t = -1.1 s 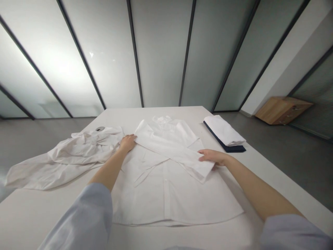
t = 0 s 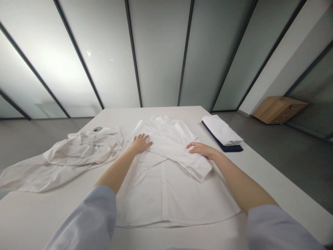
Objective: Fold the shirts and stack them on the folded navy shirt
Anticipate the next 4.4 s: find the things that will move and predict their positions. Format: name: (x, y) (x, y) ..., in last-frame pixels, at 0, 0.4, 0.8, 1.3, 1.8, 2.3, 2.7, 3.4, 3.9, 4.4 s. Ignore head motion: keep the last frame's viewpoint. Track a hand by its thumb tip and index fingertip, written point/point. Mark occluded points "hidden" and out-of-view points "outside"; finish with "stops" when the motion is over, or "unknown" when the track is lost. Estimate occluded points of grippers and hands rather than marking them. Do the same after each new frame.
white button-up shirt: (166, 166) (166, 166) (167, 169) (167, 174) (166, 174) (165, 174) (165, 174) (167, 182) (167, 188) (166, 185)
left hand: (151, 142)/(148, 136) (145, 138)/(139, 136) (145, 142)/(139, 138) (141, 133)/(141, 131) (142, 135)/(136, 128) (142, 137)/(139, 133) (150, 141)/(145, 135) (152, 148)/(146, 142) (152, 139)/(149, 138) (153, 133)/(150, 127)
right hand: (189, 153)/(186, 150) (190, 142)/(188, 140) (184, 151)/(183, 145) (188, 154)/(187, 149) (187, 151)/(186, 146) (185, 147)/(185, 141) (177, 142)/(179, 136) (176, 148)/(178, 141) (176, 141)/(176, 140) (173, 132)/(172, 133)

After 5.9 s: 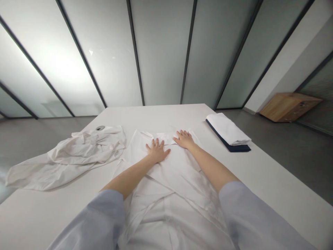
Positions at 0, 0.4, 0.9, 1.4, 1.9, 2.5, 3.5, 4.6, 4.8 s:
white button-up shirt: (168, 187) (167, 176) (168, 164) (166, 152) (166, 147) (167, 147) (166, 145) (166, 140) (166, 138)
left hand: (169, 149)/(163, 140) (167, 141)/(161, 133) (169, 147)/(163, 139) (165, 142)/(162, 136) (159, 146)/(154, 140) (155, 149)/(153, 147) (159, 152)/(153, 151) (169, 171)/(169, 156) (166, 162)/(168, 158)
right hand: (173, 138)/(177, 132) (168, 146)/(173, 138) (170, 138)/(173, 132) (169, 145)/(173, 138) (174, 146)/(175, 140) (182, 152)/(180, 146) (178, 154)/(179, 151) (173, 171)/(173, 159) (174, 167)/(172, 158)

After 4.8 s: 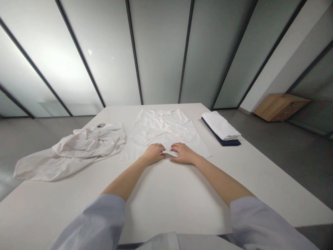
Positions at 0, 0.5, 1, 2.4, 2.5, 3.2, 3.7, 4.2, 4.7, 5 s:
white button-up shirt: (164, 134) (166, 129) (167, 129) (169, 148) (170, 146) (164, 138) (163, 141) (163, 141) (165, 136) (165, 135)
left hand: (164, 156)/(166, 152) (145, 142)/(148, 139) (134, 139)/(137, 134) (136, 137)/(138, 137) (135, 135)/(136, 133) (127, 127)/(127, 126) (154, 132)/(149, 127) (155, 137)/(151, 133) (164, 139)/(159, 134) (161, 139)/(157, 133)
right hand: (172, 160)/(170, 152) (191, 141)/(186, 138) (204, 137)/(200, 133) (204, 138)/(202, 140) (206, 134)/(203, 135) (194, 116)/(194, 116) (168, 131)/(170, 128) (172, 134)/(174, 129) (167, 133)/(167, 131) (165, 140)/(167, 136)

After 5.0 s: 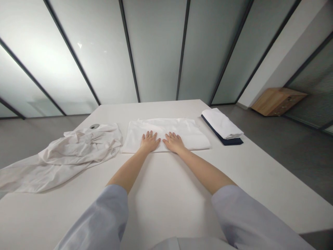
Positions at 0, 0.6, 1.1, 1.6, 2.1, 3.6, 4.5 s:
white button-up shirt: (164, 135) (164, 135) (160, 132) (160, 138) (166, 144) (166, 146) (163, 129)
left hand: (159, 139)/(156, 133) (146, 142)/(143, 134) (157, 142)/(153, 135) (171, 146)/(165, 144) (151, 135)/(147, 133) (148, 140)/(148, 132) (145, 108)/(141, 109)
right hand: (164, 140)/(166, 135) (184, 138)/(186, 133) (177, 135)/(177, 129) (179, 134)/(177, 134) (183, 135)/(186, 134) (185, 138)/(180, 131) (190, 107)/(190, 105)

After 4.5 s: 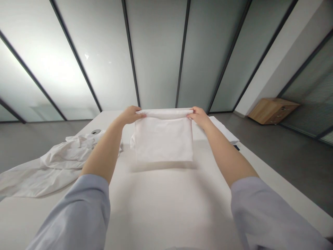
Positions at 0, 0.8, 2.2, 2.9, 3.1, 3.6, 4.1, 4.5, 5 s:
white button-up shirt: (163, 135) (163, 138) (164, 139) (163, 141) (164, 142) (163, 145) (165, 145) (162, 145) (161, 146)
left hand: (146, 115)/(142, 116) (144, 147)/(144, 141) (145, 148)/(146, 142) (146, 146)/(147, 142) (144, 143)/(145, 142) (140, 143)/(138, 137) (153, 146)/(152, 138) (151, 146)/(143, 137) (137, 141)/(134, 138)
right hand: (188, 115)/(188, 113) (183, 149)/(179, 143) (182, 148)/(180, 143) (183, 148)/(180, 144) (183, 145)/(181, 144) (182, 143)/(183, 137) (176, 146)/(175, 139) (172, 149)/(174, 146) (162, 139)/(166, 142)

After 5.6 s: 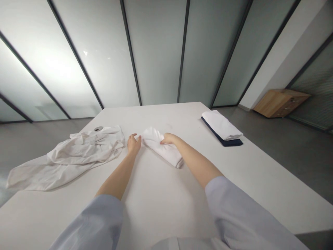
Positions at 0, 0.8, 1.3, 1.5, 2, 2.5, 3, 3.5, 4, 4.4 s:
white button-up shirt: (162, 147) (214, 125) (221, 124) stops
left hand: (139, 136)/(136, 134) (141, 139)/(139, 135) (141, 140)/(139, 135) (141, 140)/(139, 135) (146, 142)/(146, 140) (146, 142)/(146, 141) (146, 142)/(146, 141) (143, 141)/(143, 138) (101, 141)/(93, 139) (93, 137)/(89, 139)
right hand: (160, 144)/(162, 140) (216, 116)/(221, 118) unknown

